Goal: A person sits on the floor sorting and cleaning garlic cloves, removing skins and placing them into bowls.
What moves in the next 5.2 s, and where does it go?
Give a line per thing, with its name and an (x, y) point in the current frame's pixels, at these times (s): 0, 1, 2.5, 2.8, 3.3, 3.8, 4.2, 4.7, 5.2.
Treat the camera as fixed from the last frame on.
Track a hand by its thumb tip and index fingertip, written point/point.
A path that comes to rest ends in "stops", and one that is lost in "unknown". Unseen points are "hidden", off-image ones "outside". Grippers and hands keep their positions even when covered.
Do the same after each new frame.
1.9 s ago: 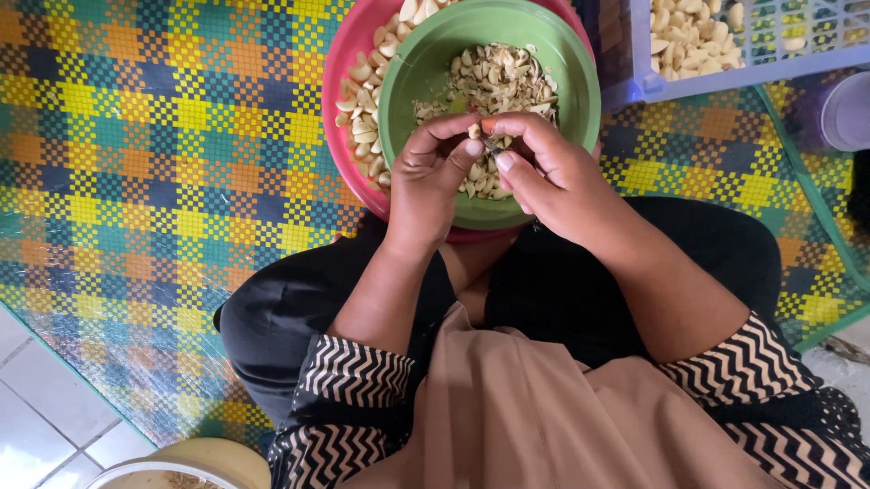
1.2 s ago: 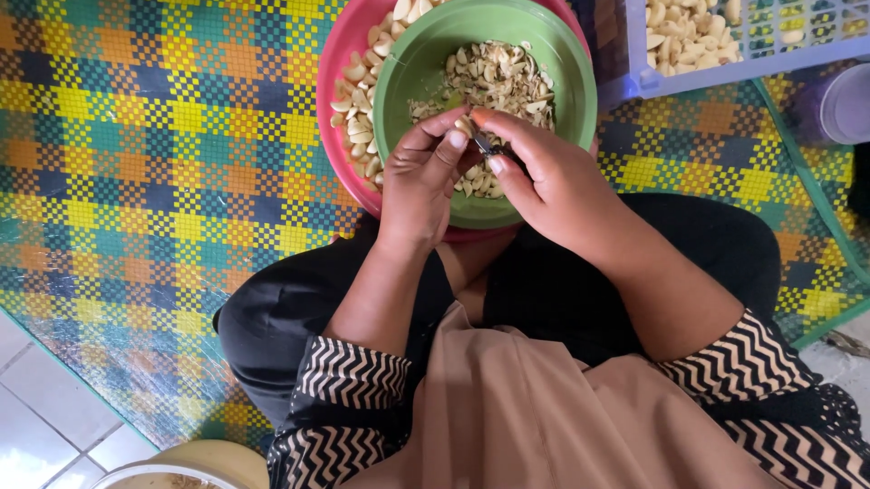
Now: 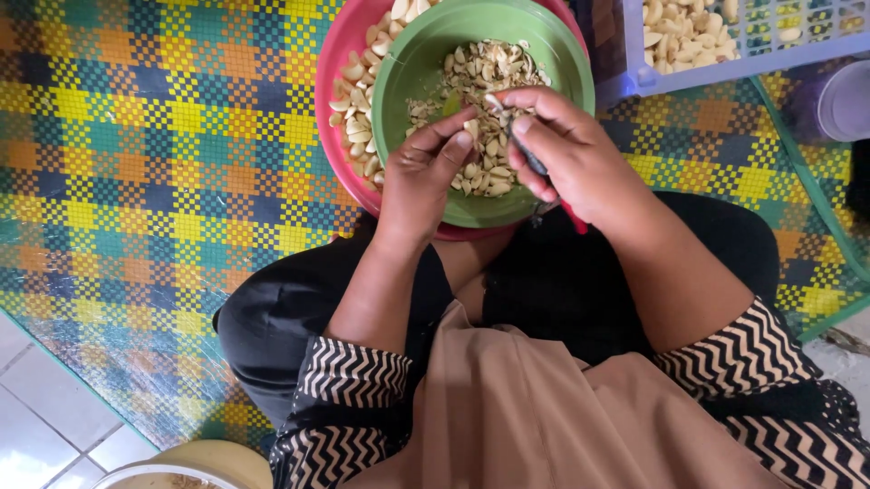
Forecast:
small knife with red-tipped handle: (530, 155) (549, 106) (514, 119) (520, 115) (528, 105) (567, 79) (570, 72) (502, 136) (470, 147)
left hand: (467, 138)/(471, 111) (445, 86)/(446, 57) (427, 127)/(430, 104) (358, 116)/(350, 88) (341, 123)/(338, 99) (448, 91)/(469, 59) (469, 77)/(471, 65) (440, 144)/(447, 125) (449, 139)/(456, 125)
right hand: (517, 127)/(491, 105) (550, 119)/(539, 88) (525, 132)/(510, 109) (530, 126)/(513, 93) (537, 121)/(522, 87) (576, 97)/(563, 59) (583, 93)/(566, 53) (514, 152)/(496, 118) (483, 157)/(466, 121)

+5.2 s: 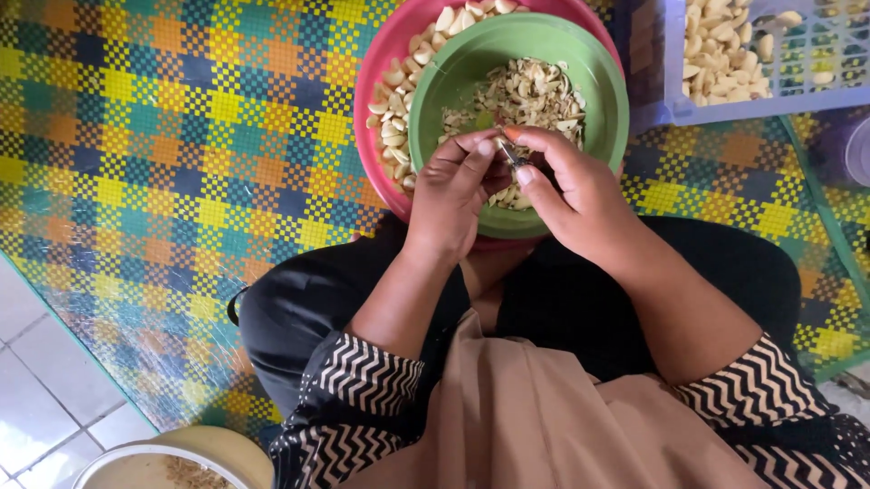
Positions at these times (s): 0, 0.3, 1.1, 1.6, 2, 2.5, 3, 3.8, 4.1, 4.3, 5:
small knife with red-tipped handle: (513, 155) (512, 158) (529, 148) (531, 154) (522, 160) (523, 163) (514, 165) (508, 160) stops
right hand: (524, 165)/(512, 130) (522, 172)/(510, 137) (542, 161)/(530, 135) (543, 163)/(524, 134) (531, 170)/(510, 139) (532, 172)/(518, 140) (525, 176)/(512, 139) (511, 166)/(498, 138) (514, 168)/(506, 135) (512, 169)/(502, 135) (504, 173)/(501, 136)

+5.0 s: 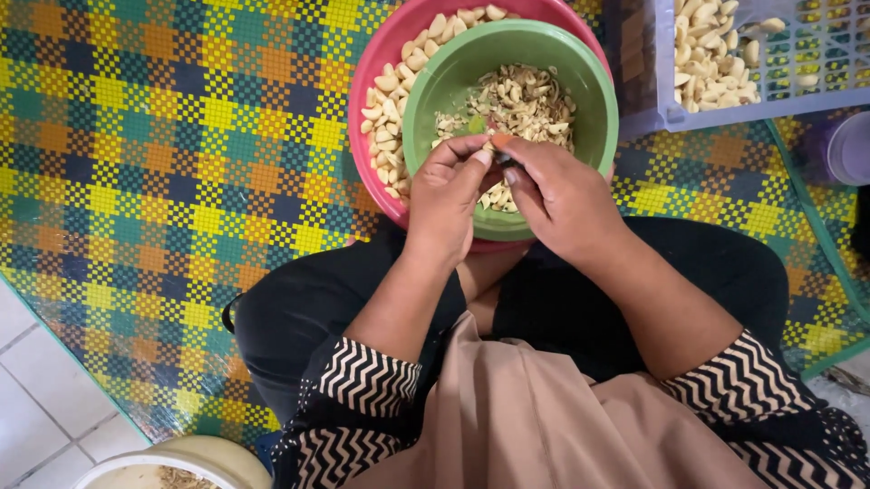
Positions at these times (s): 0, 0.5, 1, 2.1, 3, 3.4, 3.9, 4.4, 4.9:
small knife with red-tipped handle: (504, 160) (533, 146) (558, 134) (559, 138) (513, 158) (520, 156) (544, 140) (545, 137) (520, 149)
garlic clove: (488, 145) (448, 134) hidden hidden hidden hidden hidden hidden hidden
garlic clove: hidden hidden hidden (488, 162) (503, 140) (508, 146) (496, 139) (477, 128) (470, 135)
left hand: (487, 154)/(486, 136) (446, 143)/(444, 124) (402, 137)/(401, 108) (480, 169)/(484, 148) (499, 156)/(499, 126) (507, 162)/(505, 135) (488, 148)/(497, 118) (463, 133)/(486, 127) (450, 128)/(489, 137)
right hand: (499, 176)/(496, 140) (539, 151)/(520, 129) (567, 152)/(559, 132) (563, 149)/(548, 119) (524, 167)/(518, 124) (529, 159)/(516, 131) (546, 143)/(533, 104) (545, 140)/(533, 103) (531, 158)/(518, 114)

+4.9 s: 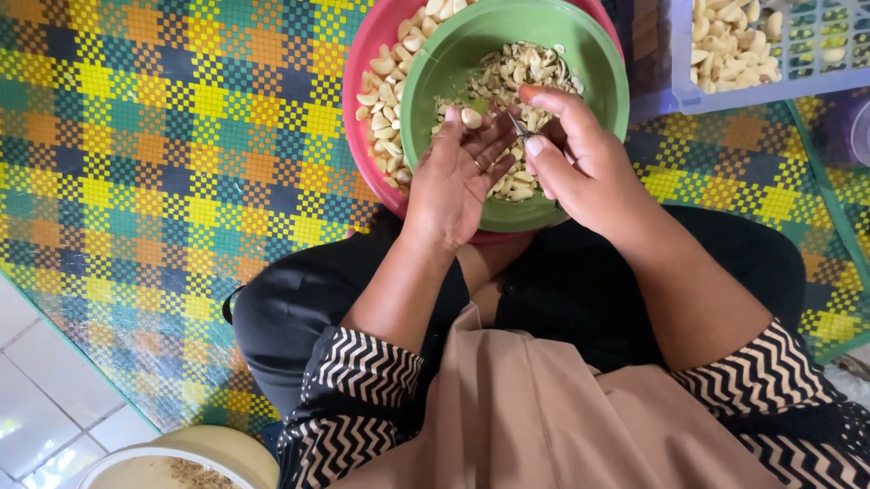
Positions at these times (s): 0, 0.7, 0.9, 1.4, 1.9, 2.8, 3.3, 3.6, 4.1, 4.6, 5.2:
small knife with red-tipped handle: (523, 133) (504, 176) (536, 135) (581, 92) (608, 77) (522, 140) (535, 128) (569, 148) (558, 106) (573, 94) (537, 127)
garlic clove: (470, 118) (452, 111) (451, 110) hidden hidden hidden hidden hidden hidden hidden hidden
garlic clove: hidden hidden hidden hidden hidden (507, 126) (516, 131) (486, 121) hidden hidden hidden
left hand: (449, 111)/(491, 121) (425, 108)/(474, 97) (421, 107)/(471, 96) (419, 107)/(425, 74) (506, 187)/(515, 181) (501, 142)/(502, 115) (508, 148)/(511, 122) (474, 131)/(487, 113) (424, 136)/(443, 108) (533, 167)/(529, 166) (510, 117)/(517, 90)
right hand: (536, 143)/(522, 95) (510, 182)/(498, 180) (543, 146)/(523, 116) (588, 110)/(569, 73) (620, 90)/(600, 51) (532, 150)/(522, 106) (544, 137)/(534, 117) (558, 113)/(530, 88) (559, 115)/(561, 103) (577, 109)/(559, 68) (548, 142)/(536, 95)

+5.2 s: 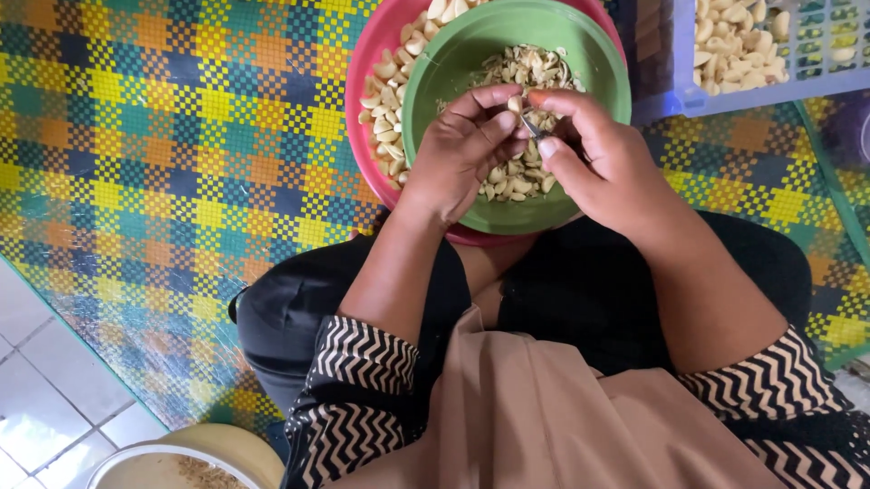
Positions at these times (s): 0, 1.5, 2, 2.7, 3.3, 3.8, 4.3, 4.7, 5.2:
small knife with red-tipped handle: (536, 130) (537, 123) (567, 145) (536, 128) (538, 138) (549, 128) (563, 114) (564, 123) (538, 140)
garlic clove: (515, 105) (524, 114) (516, 112) (511, 97) (522, 107) (530, 118) (524, 106) stops
left hand: (509, 120)/(516, 93) (521, 124)/(511, 105) (518, 123)/(510, 98) (503, 113)/(503, 79) (522, 133)/(523, 85) (530, 134)/(531, 92) (516, 130)/(520, 82) (522, 135)/(519, 88) (522, 134)/(522, 95)
right hand: (546, 145)/(534, 98) (549, 131)/(535, 113) (568, 114)/(551, 97) (548, 139)/(532, 88) (548, 147)/(537, 93) (557, 131)/(543, 97) (570, 121)/(559, 85) (571, 133)/(557, 80) (550, 151)/(535, 107)

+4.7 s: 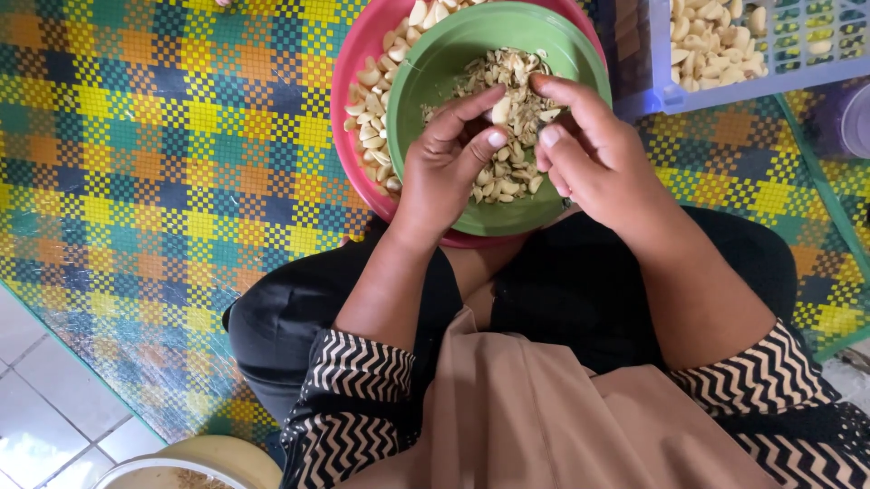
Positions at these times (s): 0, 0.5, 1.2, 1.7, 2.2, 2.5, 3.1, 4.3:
small knife with red-tipped handle: (542, 125) (517, 142) (554, 152) (526, 122) (514, 137) (516, 136) (518, 131) (506, 137)
garlic clove: (502, 110) (500, 115) (481, 111) (488, 108) (494, 109) (494, 111) (494, 112) (489, 125)
left hand: (501, 138)/(498, 92) (502, 137)/(500, 99) (466, 121)/(486, 91) (478, 122)/(495, 94) (492, 126)/(494, 104) (495, 128)/(495, 105) (493, 130)/(492, 108) (481, 114)/(486, 111)
right hand: (549, 135)/(534, 82) (529, 153)/(514, 110) (543, 119)/(532, 78) (536, 134)/(523, 94) (524, 147)/(516, 101) (524, 146)/(512, 100) (528, 142)/(512, 104) (520, 152)/(505, 116)

